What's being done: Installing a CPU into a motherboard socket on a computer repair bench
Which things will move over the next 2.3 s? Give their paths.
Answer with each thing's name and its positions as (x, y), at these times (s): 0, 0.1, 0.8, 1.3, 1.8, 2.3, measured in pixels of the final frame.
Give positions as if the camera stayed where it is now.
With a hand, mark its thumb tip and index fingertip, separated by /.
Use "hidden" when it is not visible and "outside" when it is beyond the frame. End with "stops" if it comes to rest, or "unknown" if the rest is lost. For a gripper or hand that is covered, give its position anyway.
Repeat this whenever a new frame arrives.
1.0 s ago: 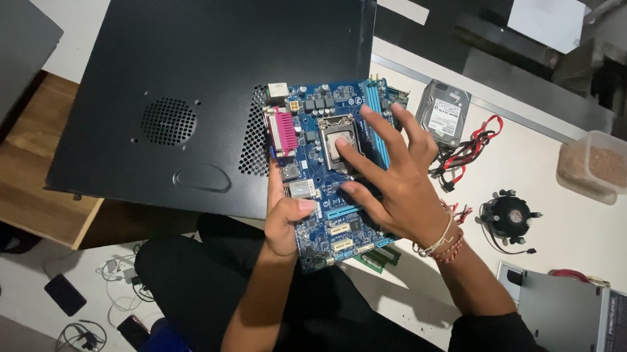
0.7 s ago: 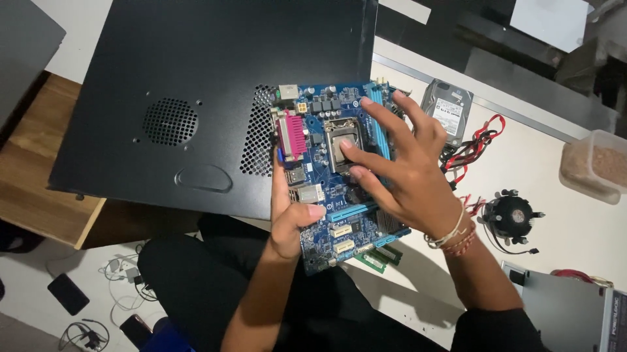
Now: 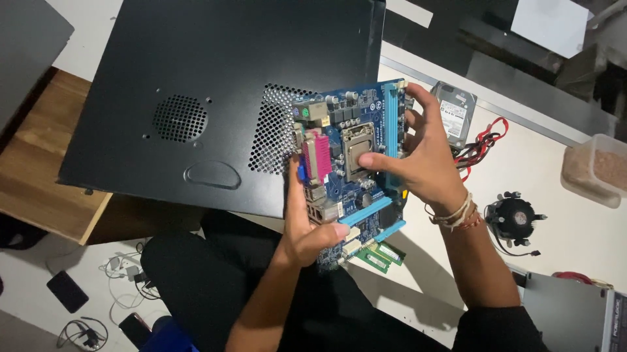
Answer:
blue motherboard with CPU: (353, 172) (352, 172) (359, 178) (361, 177) (369, 183) (374, 179)
left hand: (340, 223)/(320, 139) (338, 225)/(316, 140) (349, 232)/(328, 148) (342, 221)/(313, 140) (351, 226)/(334, 148) (341, 218)/(358, 155)
right hand: (366, 158)/(402, 87) (365, 158)/(406, 86) (367, 162)/(409, 92) (379, 160)/(421, 89) (385, 162)/(431, 92) (388, 160)/(411, 100)

